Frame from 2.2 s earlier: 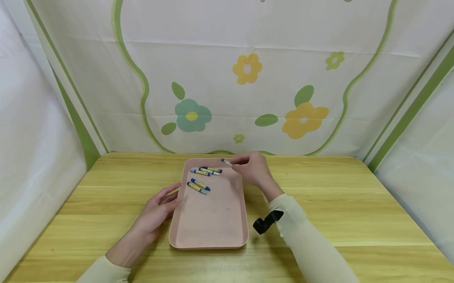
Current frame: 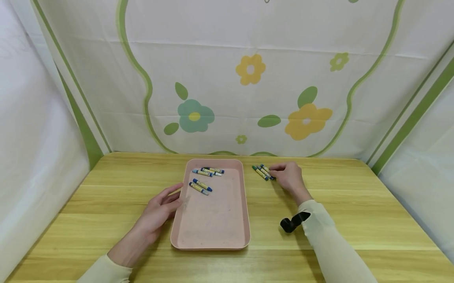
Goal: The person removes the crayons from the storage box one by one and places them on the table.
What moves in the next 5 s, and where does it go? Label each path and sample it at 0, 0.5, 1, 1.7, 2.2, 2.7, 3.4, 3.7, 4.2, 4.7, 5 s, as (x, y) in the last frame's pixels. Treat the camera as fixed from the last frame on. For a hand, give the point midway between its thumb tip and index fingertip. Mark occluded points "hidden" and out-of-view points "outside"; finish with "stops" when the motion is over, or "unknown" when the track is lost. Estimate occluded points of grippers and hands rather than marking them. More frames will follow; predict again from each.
right hand: (270, 171) (270, 171) (269, 167) (258, 159) (250, 159) (236, 160) (214, 160) (205, 162) (198, 166) (198, 171) (198, 174)

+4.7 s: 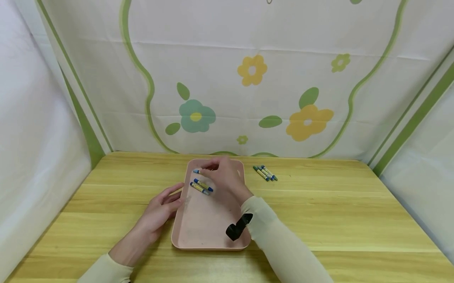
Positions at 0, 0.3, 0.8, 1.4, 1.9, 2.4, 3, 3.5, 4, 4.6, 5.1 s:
blue crayon: (204, 185) (204, 185) (204, 185) (204, 185) (203, 185) (204, 184) (210, 173) (217, 167) (232, 165) (254, 163) (264, 161)
right hand: (199, 171) (199, 174) (201, 178) (200, 183) (201, 186) (203, 184) (210, 174) (217, 168) (233, 166) (256, 164) (266, 162)

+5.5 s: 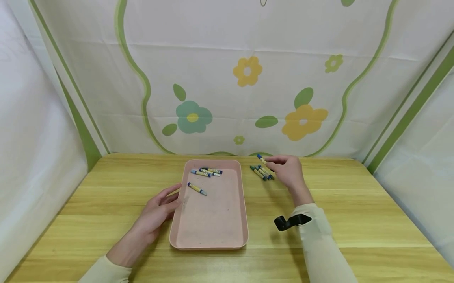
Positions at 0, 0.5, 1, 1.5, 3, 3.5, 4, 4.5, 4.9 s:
blue crayon: (264, 162) (266, 165) (267, 170) stops
right hand: (266, 162) (269, 165) (268, 169) (270, 169) (267, 162) (263, 157) (257, 157) (244, 162) (232, 163)

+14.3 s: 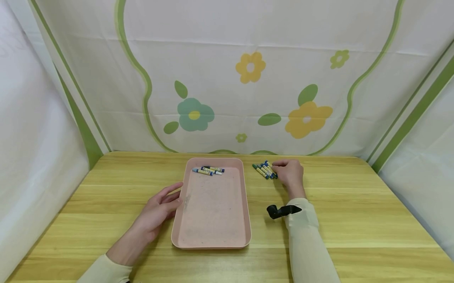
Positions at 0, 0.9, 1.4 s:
right hand: (274, 165) (266, 154) unknown

